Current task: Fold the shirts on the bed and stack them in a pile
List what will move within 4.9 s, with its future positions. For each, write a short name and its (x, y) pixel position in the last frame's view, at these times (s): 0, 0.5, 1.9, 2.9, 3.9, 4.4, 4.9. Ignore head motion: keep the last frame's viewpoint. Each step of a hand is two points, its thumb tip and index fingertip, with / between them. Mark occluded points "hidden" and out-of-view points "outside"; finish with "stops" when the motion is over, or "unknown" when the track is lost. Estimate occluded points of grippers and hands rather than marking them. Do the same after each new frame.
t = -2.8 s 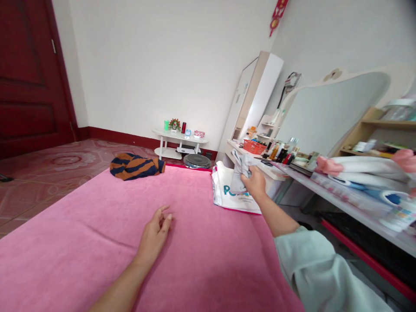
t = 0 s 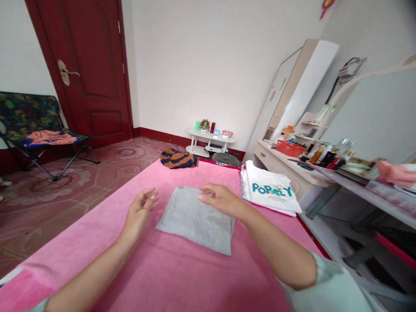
gray T-shirt: (197, 220) (198, 220) (191, 252) (206, 205) (207, 222) (205, 235) (208, 227)
left hand: (156, 194)/(157, 188) (175, 207)/(171, 196) unknown
right hand: (201, 197)/(200, 191) (223, 214)/(228, 205) (231, 244)/(233, 226) unknown

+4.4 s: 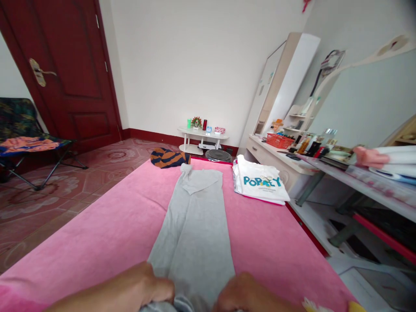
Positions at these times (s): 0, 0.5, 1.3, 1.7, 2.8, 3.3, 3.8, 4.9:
gray T-shirt: (196, 230) (194, 221) (197, 200) (194, 200) (175, 176) (221, 211) (221, 213) (242, 173)

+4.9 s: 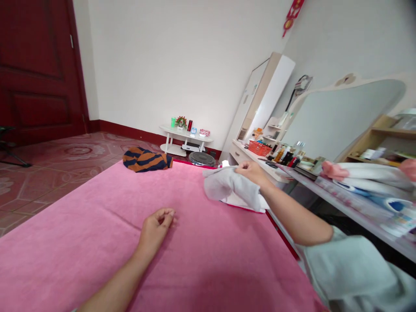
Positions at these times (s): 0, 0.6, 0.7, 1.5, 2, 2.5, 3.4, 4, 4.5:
gray T-shirt: (229, 185) (241, 178) (243, 180) (237, 181) (240, 181) (238, 182) (246, 185) stops
left hand: (175, 212)/(176, 215) (180, 212)/(179, 217) (180, 212)/(179, 217) (181, 213)/(180, 218) (181, 214)/(181, 220) (182, 215)/(181, 221) (179, 218)/(181, 223) (156, 183)/(158, 178) (153, 173)/(156, 169)
right hand: (237, 170)/(238, 172) (248, 177)/(248, 184) (252, 179)/(252, 184) (240, 187)/(239, 184) (261, 182)/(264, 186) (244, 181)/(245, 172) (202, 217)/(210, 202) (179, 232)/(178, 218) (181, 230)/(179, 217)

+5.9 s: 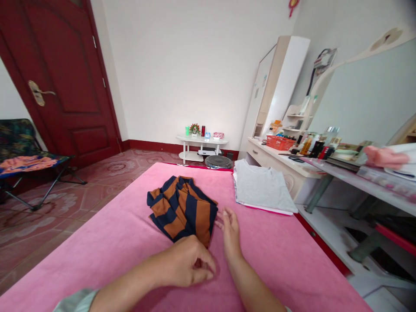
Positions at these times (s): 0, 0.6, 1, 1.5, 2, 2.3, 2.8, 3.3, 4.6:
orange and navy striped shirt: (183, 209) (182, 214) (195, 219) (197, 228) (226, 222) (216, 227) (214, 228) (214, 233) (180, 197)
left hand: (206, 262)/(218, 268) (162, 209)/(162, 206) (156, 209)/(156, 209) outside (197, 225)/(198, 211) (206, 236)/(193, 200) (180, 202)/(185, 197) (195, 213)/(199, 200) (96, 136)/(113, 131)
right hand: (224, 212)/(224, 207) (203, 227)/(209, 205) (245, 208)/(245, 208) (204, 233)/(203, 212) (269, 189)/(269, 187) (241, 192)/(241, 191) (233, 195)/(234, 191) (220, 203)/(223, 191) (242, 153)/(242, 146)

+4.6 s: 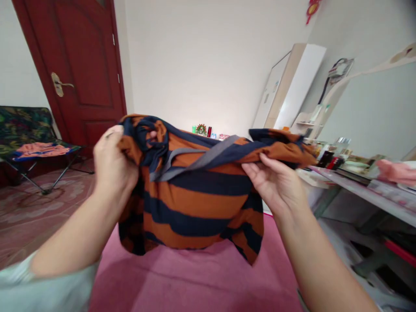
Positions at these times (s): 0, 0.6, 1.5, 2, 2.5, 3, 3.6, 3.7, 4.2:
orange and navy striped shirt: (195, 192) (196, 196) (184, 242) (182, 239) (179, 234) (182, 231) (185, 231) (185, 231) (188, 226)
left hand: (127, 130)/(140, 126) (160, 220)/(172, 206) unknown
right hand: (258, 156)/(258, 149) (233, 227)/(226, 216) outside (223, 252)/(216, 253) (225, 195)/(225, 188) (226, 179)/(230, 175) (216, 210)/(216, 202) stops

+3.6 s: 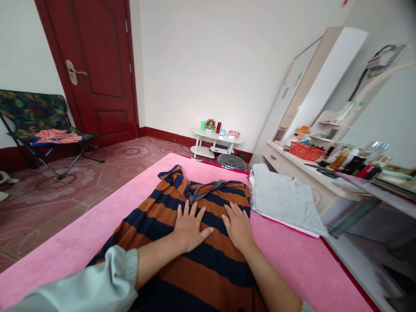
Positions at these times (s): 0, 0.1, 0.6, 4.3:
orange and navy striped shirt: (188, 236) (188, 236) (193, 228) (177, 298)
left hand: (214, 229)/(206, 208) (212, 226)/(207, 205) (194, 179)/(193, 169) unknown
right hand: (225, 215)/(225, 205) (225, 215)/(225, 205) (226, 214)/(226, 205) outside

